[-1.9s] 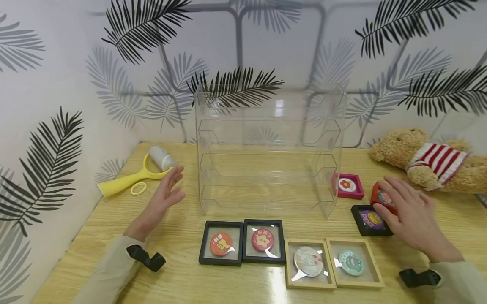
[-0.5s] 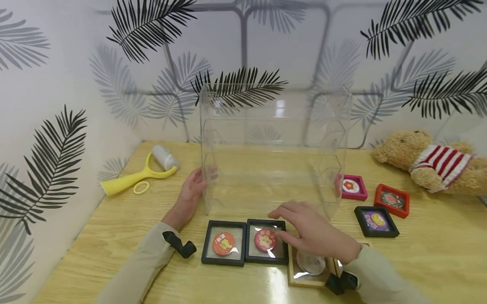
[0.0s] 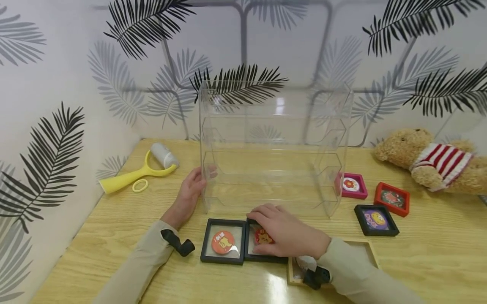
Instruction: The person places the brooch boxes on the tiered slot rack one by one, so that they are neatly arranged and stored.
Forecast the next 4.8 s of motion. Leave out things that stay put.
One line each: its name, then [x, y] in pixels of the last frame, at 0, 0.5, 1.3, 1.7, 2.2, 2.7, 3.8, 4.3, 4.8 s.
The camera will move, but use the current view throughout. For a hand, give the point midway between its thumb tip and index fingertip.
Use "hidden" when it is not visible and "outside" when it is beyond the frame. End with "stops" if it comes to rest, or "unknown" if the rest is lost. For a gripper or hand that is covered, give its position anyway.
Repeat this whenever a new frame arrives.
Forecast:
black box with orange thumbs-up brooch: [223, 241] [223, 241] [219, 238] [222, 233] [236, 227] [244, 149] [238, 79] [234, 92] [234, 93]
right hand: [250, 225] [235, 232] [228, 229] [232, 219] [237, 196] [252, 131] [246, 71] [240, 83] [246, 80]

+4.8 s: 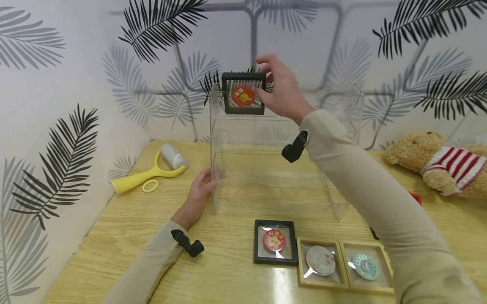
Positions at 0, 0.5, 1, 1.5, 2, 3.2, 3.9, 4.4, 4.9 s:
black box with red star brooch: [275, 241] [275, 241] [275, 241] [275, 241] [275, 241] [275, 241] [273, 240] [277, 224] [289, 213]
right hand: [256, 82] [275, 91] [282, 133] [290, 176] [287, 203] [278, 235] [275, 232] [280, 218] [296, 191]

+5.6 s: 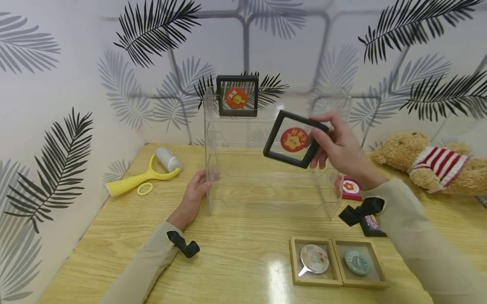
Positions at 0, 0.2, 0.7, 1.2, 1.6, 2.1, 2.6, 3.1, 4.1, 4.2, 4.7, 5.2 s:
black box with red star brooch: [294, 139] [311, 104] [310, 79] [306, 83] [302, 97] stops
right hand: [308, 127] [326, 98] [323, 75] [315, 77] [310, 88] [317, 86] [327, 99] [322, 141] [318, 220] [317, 228] [315, 251] [310, 247]

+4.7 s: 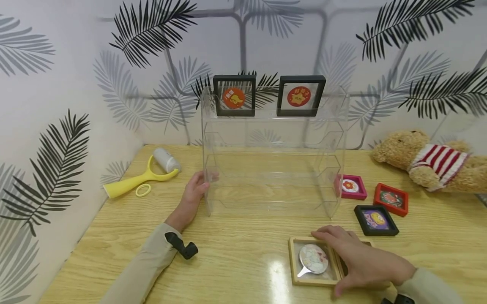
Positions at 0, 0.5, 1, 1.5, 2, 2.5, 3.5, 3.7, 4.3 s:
tan box with white patterned brooch: [314, 261] [310, 256] [308, 247] [290, 242] [266, 176] [258, 124] [240, 133] stops
right hand: [314, 252] [309, 247] [309, 237] [290, 215] [275, 161] [271, 116] [248, 123] [248, 125] [258, 131]

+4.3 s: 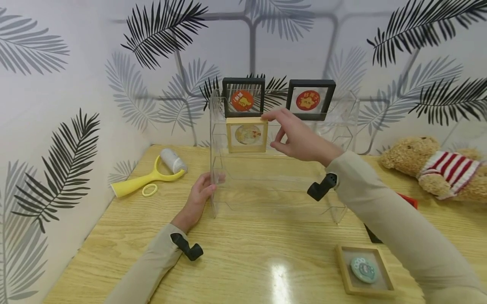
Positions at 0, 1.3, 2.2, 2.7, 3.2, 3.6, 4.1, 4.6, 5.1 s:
tan box with teal brooch: [364, 269] [364, 269] [364, 269] [367, 269] [365, 270] [351, 257] [331, 246] [321, 184] [314, 120]
right hand: [266, 134] [327, 187] [356, 237] [364, 253] [362, 257] [348, 245] [333, 220] [333, 168] [326, 115]

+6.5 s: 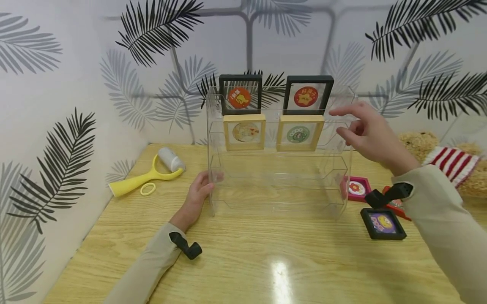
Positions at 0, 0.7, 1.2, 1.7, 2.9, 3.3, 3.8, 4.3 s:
pink box with red flower brooch: [357, 188] [357, 188] [357, 188] [357, 188] [377, 175] [391, 178] [344, 184] [282, 168]
right hand: [327, 126] [354, 161] [354, 183] [351, 187] [371, 175] [384, 178] [346, 172] [291, 163]

